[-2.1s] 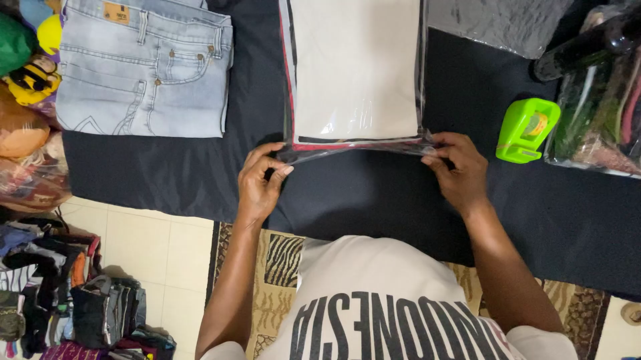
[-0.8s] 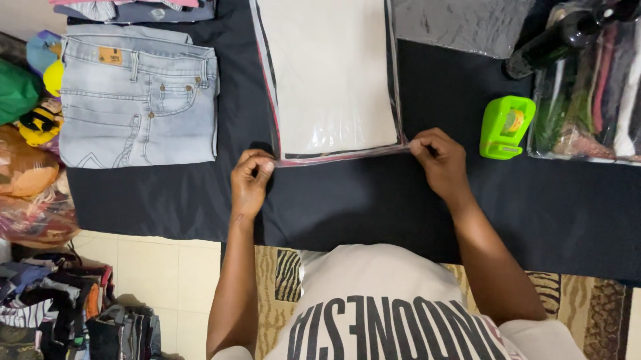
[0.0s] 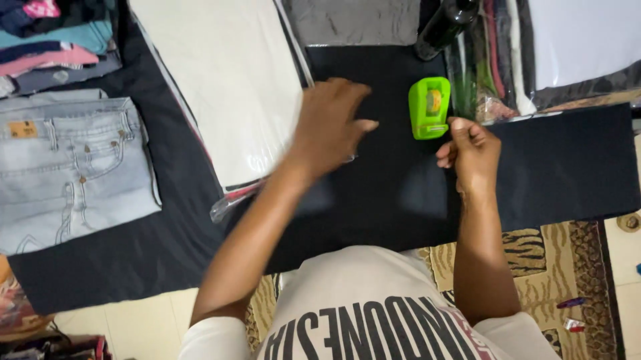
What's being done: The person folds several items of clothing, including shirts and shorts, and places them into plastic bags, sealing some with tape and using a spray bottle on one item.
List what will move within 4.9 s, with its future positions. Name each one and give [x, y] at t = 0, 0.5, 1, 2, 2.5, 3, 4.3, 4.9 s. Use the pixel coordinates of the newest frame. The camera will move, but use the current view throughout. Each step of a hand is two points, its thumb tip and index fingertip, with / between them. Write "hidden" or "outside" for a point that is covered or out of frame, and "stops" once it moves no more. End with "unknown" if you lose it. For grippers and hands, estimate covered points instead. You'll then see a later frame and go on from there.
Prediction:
small strip of clear tape: hidden hidden hidden [429, 141] [385, 135] [377, 132] [365, 155] [352, 140]
left hand: [376, 124]/[367, 91] [421, 127]/[432, 87] [422, 118]/[431, 79] [419, 113]/[433, 55] [387, 141]/[384, 137] [367, 136]/[362, 136] [349, 143]/[343, 141] [349, 140]/[343, 143]
right hand: [459, 123]/[453, 122] [446, 128]/[442, 132] [446, 135]/[444, 138] [434, 149]/[428, 151] [389, 141]/[388, 140] [393, 130]/[392, 125] [374, 157]/[379, 151] [355, 140]/[360, 135]

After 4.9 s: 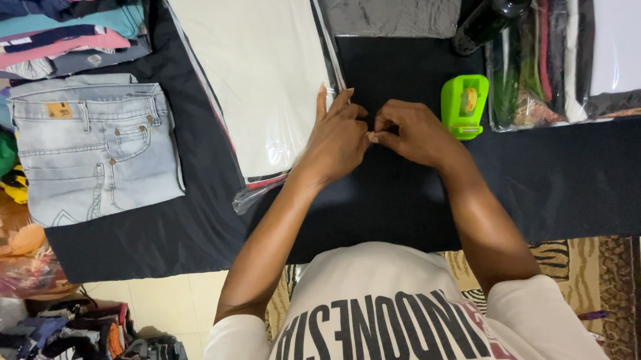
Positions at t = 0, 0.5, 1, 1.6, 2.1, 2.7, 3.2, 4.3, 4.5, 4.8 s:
small strip of clear tape: [372, 136] [373, 134] [377, 130] [367, 128] [360, 121] [357, 116] hidden hidden hidden hidden
left hand: [369, 137]/[363, 139] [369, 140]/[361, 135] [368, 136]/[362, 135] [366, 131]/[361, 128] [361, 132]/[357, 120] [356, 127]/[355, 121] [314, 141]/[313, 133] [452, 117]/[456, 73] [453, 116]/[456, 72] [454, 112]/[456, 70]
right hand: [375, 136]/[380, 131] [378, 131]/[380, 129] [385, 128]/[384, 113] [368, 127]/[370, 123] [359, 127]/[362, 120] [354, 117]/[358, 107] [462, 135]/[465, 130] [479, 127]/[477, 129] [474, 136]/[472, 139] [474, 137]/[471, 138]

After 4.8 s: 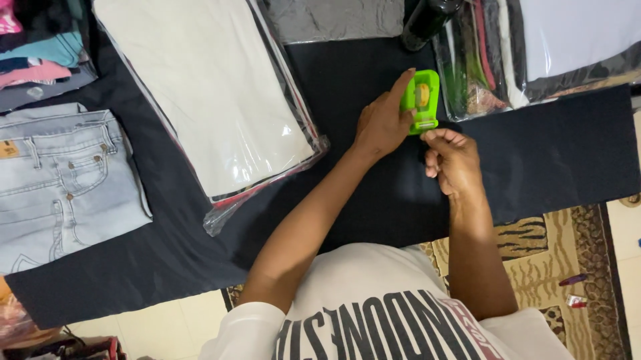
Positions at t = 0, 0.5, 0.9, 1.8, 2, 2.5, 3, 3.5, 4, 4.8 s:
clear plastic bag of folded shirts, green and cream: [208, 90] [208, 90] [208, 90] [208, 90] [208, 90] [208, 90] [182, 147] [190, 135] [191, 143] [216, 123]
small strip of clear tape: [426, 131] [419, 136] [407, 152] [344, 175] [332, 177] [322, 171] [263, 183] [210, 194] [206, 186] hidden
left hand: [410, 111]/[408, 71] [407, 116]/[403, 66] [403, 156]/[402, 150] [326, 180]/[327, 189] [310, 177]/[314, 187] [275, 206]/[265, 197] [239, 225]/[238, 218] [245, 225]/[246, 222] [246, 215]/[249, 214] [252, 183]/[239, 173]
right hand: [430, 134]/[428, 135] [424, 139]/[419, 141] [404, 154]/[404, 159] [367, 165]/[361, 162] [362, 163]/[352, 159] [331, 172]/[335, 173] [243, 205]/[216, 182] [257, 193]/[207, 193] [245, 214]/[214, 182] [236, 202]/[253, 191]

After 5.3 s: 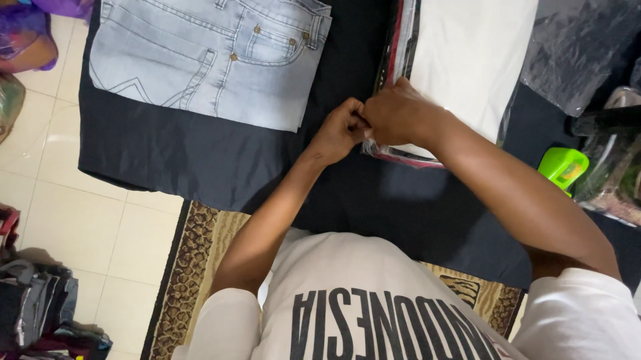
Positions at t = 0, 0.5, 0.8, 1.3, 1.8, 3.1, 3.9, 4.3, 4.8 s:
clear plastic bag of folded shirts, green and cream: [459, 62] [463, 65] [462, 62] [459, 62] [456, 63] [490, 155] [474, 143] [461, 140] [456, 161]
left hand: [369, 133]/[366, 120] [370, 138]/[367, 114] [368, 140]/[365, 117] [365, 141]/[358, 125] [384, 61]/[371, 46] [427, 144]/[440, 130] [421, 150]/[412, 136] [468, 56]/[459, 18] [417, 104]/[389, 58]
right hand: [370, 134]/[387, 136] [373, 124]/[381, 128] [375, 118]/[377, 114] [368, 115]/[377, 110] [541, 43]/[542, 40] [544, 132]/[556, 102] [566, 233]/[541, 207] [479, 187]/[512, 168] [509, 204]/[545, 181]

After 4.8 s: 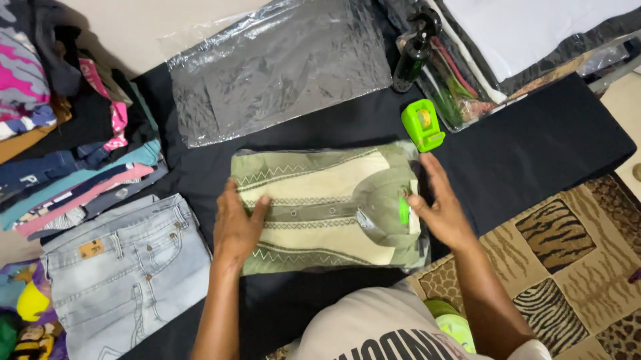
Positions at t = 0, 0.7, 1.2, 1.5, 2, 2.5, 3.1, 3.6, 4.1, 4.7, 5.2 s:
clear plastic bag of folded shirts, green and cream: [327, 208] [319, 204] [332, 208] [348, 201] outside outside outside outside outside stops
left hand: [266, 197]/[234, 182] [230, 185]/[231, 189] [239, 220]/[241, 228] [231, 224]/[247, 219] [441, 4]/outside outside outside outside outside outside outside
right hand: [406, 197]/[420, 155] [405, 175]/[407, 166] [406, 164]/[395, 155] [447, 145]/[430, 125] unknown

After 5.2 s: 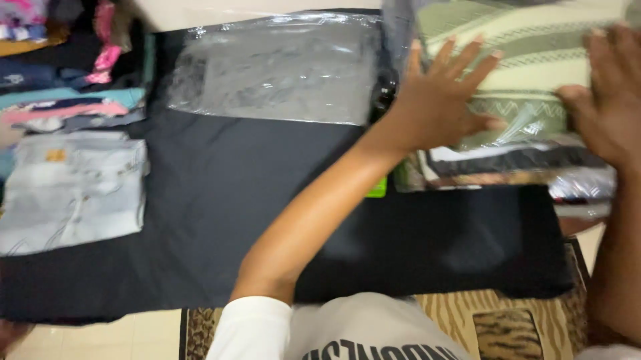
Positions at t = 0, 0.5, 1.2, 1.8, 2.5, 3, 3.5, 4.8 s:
gray, pink and black leaf-print garment: hidden hidden hidden [47, 47] outside outside outside outside
left hand: [503, 128]/[498, 55] [310, 197]/[295, 158] [205, 236]/[198, 216] [194, 240]/[190, 218] outside outside outside outside
right hand: [563, 85]/[595, 38] [437, 192]/[451, 158] [300, 213]/[310, 198] [285, 186]/[294, 175] outside outside outside outside

